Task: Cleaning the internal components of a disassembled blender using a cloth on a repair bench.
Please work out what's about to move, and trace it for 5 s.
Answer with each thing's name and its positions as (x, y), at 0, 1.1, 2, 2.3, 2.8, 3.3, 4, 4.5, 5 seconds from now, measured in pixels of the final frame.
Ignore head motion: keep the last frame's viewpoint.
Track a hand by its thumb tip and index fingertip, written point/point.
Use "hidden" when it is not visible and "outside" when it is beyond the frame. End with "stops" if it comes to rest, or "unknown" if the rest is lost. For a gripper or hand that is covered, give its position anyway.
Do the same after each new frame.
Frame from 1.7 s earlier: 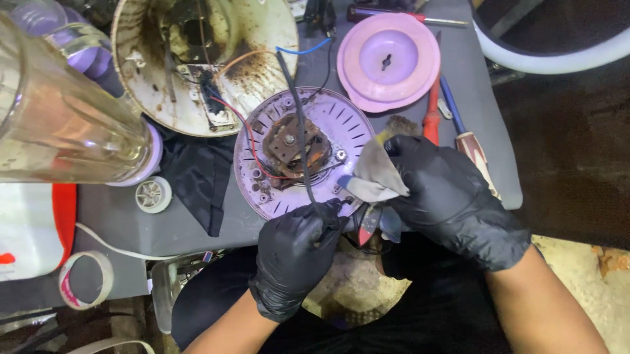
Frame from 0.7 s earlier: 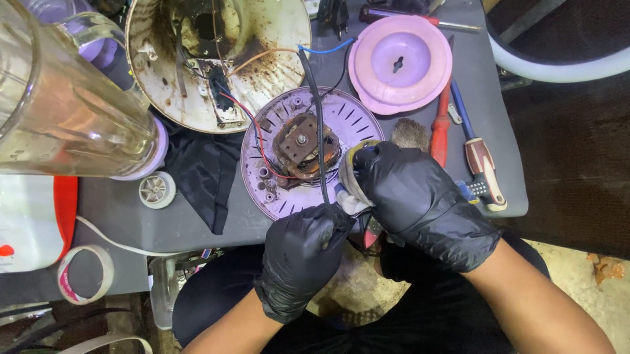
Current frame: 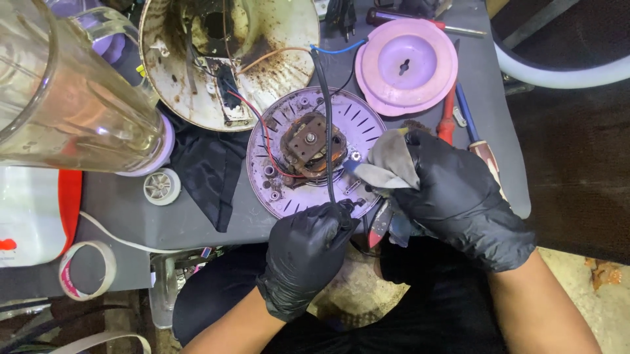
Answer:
grey and blue cloth: (387, 167) (300, 277) (300, 214) (302, 225) (294, 214) (307, 225) (296, 222) (301, 212) (304, 221)
purple blender base plate with motor: (317, 153) (309, 164) (298, 157) (298, 157) (303, 156) (308, 155) stops
left hand: (334, 227)/(341, 221) (294, 270)/(300, 225) (242, 242)/(261, 210) (245, 248)/(264, 211) (254, 240)/(264, 208) (255, 244)/(268, 208) (258, 241)/(267, 209) (258, 250)/(270, 207) (261, 241)/(268, 208)
right hand: (370, 181)/(382, 165) (317, 281)/(308, 249) (318, 222)/(297, 184) (302, 220)/(307, 224) (306, 210)/(306, 198) (342, 228)/(319, 224) (317, 212)/(310, 197) (332, 203)/(317, 187) (334, 206)/(328, 203)

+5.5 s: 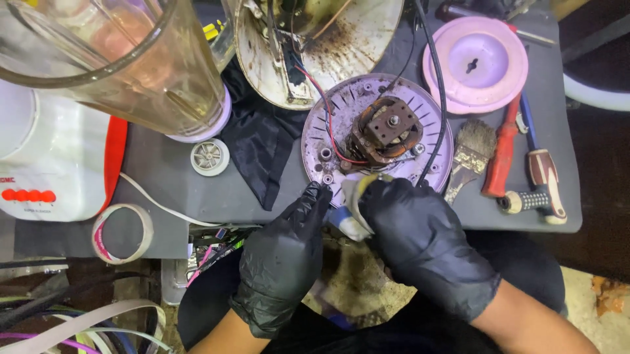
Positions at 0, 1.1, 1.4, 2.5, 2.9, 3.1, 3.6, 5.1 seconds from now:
left hand: (307, 227)/(326, 189) (310, 227)/(326, 185) (317, 226)/(325, 187) (323, 227)/(330, 187) (329, 223)/(329, 187) (329, 222)/(331, 187) (328, 224)/(328, 186) (327, 232)/(327, 187)
right hand: (377, 204)/(377, 197) (391, 229)/(372, 183) (383, 207)/(361, 183) (383, 215)/(366, 197) (382, 212)/(367, 199) (380, 209)/(360, 186) (385, 211)/(363, 188) (363, 208)/(354, 192)

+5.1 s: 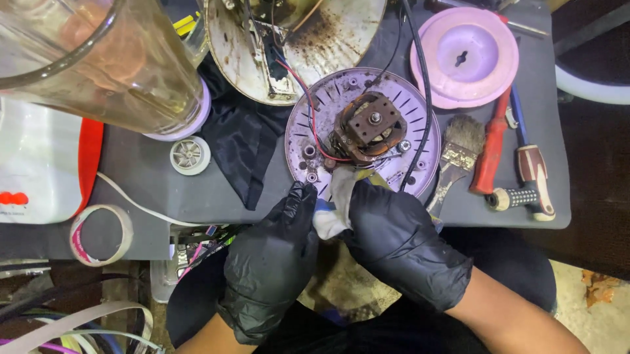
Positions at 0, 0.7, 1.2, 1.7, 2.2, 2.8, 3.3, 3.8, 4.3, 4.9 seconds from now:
grey and blue cloth: (337, 203) (340, 203) (341, 217) (350, 215) (363, 216) (351, 210) (297, 173) (284, 144) (297, 190) (289, 188)
left hand: (311, 232)/(310, 187) (313, 232)/(311, 189) (309, 229)/(316, 190) (287, 187)/(282, 164) (295, 158)/(286, 165) (292, 155)/(281, 168) (282, 152)/(290, 145) (268, 143)/(259, 128) (277, 163)/(291, 147) (276, 158)/(288, 141)
right hand: (347, 208)/(337, 192) (362, 212)/(342, 188) (375, 226)/(357, 215) (351, 222)/(367, 201) (380, 210)/(387, 206) (364, 231)/(366, 187) (309, 185)/(295, 151) (279, 177)/(295, 165) (285, 231)/(303, 206) (288, 223)/(291, 203)

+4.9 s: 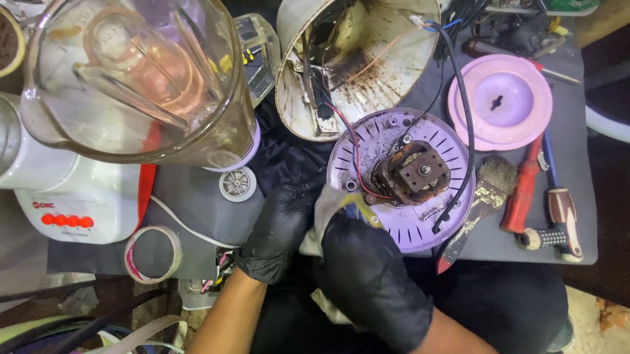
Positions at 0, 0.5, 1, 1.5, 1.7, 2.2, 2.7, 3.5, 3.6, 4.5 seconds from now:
grey and blue cloth: (329, 216) (333, 222) (336, 221) (376, 254) (384, 259) (369, 247) (332, 193) (389, 238) (398, 241) (361, 236)
left hand: (319, 189)/(329, 173) (320, 189)/(329, 179) (312, 196)/(327, 193) (325, 188)/(332, 194) (314, 201)/(319, 197) (319, 198)/(319, 179) (315, 187)/(325, 181) (316, 184)/(329, 173) (319, 182)/(330, 173) (320, 180)/(328, 178)
right hand: (328, 250)/(331, 231) (323, 262)/(339, 239) (340, 249)/(337, 221) (399, 243)/(389, 204) (396, 248)/(379, 202) (367, 270)/(371, 250) (305, 237)/(332, 216) (390, 260)/(394, 251) (397, 253)/(400, 239) (338, 254)/(366, 222)

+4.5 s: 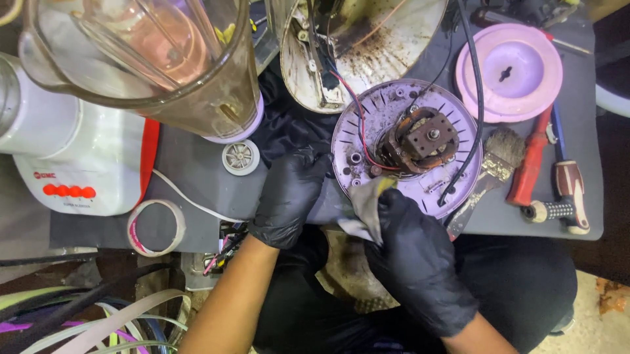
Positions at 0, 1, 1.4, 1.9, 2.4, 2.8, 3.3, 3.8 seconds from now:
grey and blue cloth: (368, 208) (406, 237) (399, 220) (284, 219) (277, 178) (263, 183) stops
purple blender base plate with motor: (407, 150) (413, 153) (413, 153) (434, 166) (425, 162) (428, 163) (428, 157) (425, 156)
paintbrush with red-tipped handle: (493, 170) (493, 170) (493, 170) (493, 170) (493, 170) (492, 172) (497, 173) (508, 163)
left hand: (327, 153)/(335, 152) (382, 257)/(381, 194) (376, 250)/(379, 203) (289, 257)/(266, 226) (279, 207)/(276, 161) (393, 239)/(395, 217) (443, 231)/(435, 218) (444, 223)/(442, 212)
right hand: (344, 227)/(373, 195) (398, 231)/(399, 193) (408, 230)/(402, 199) (427, 251)/(419, 236) (431, 235)/(431, 208) (466, 224)/(464, 195) (461, 238)/(468, 221) (488, 228)/(492, 206)

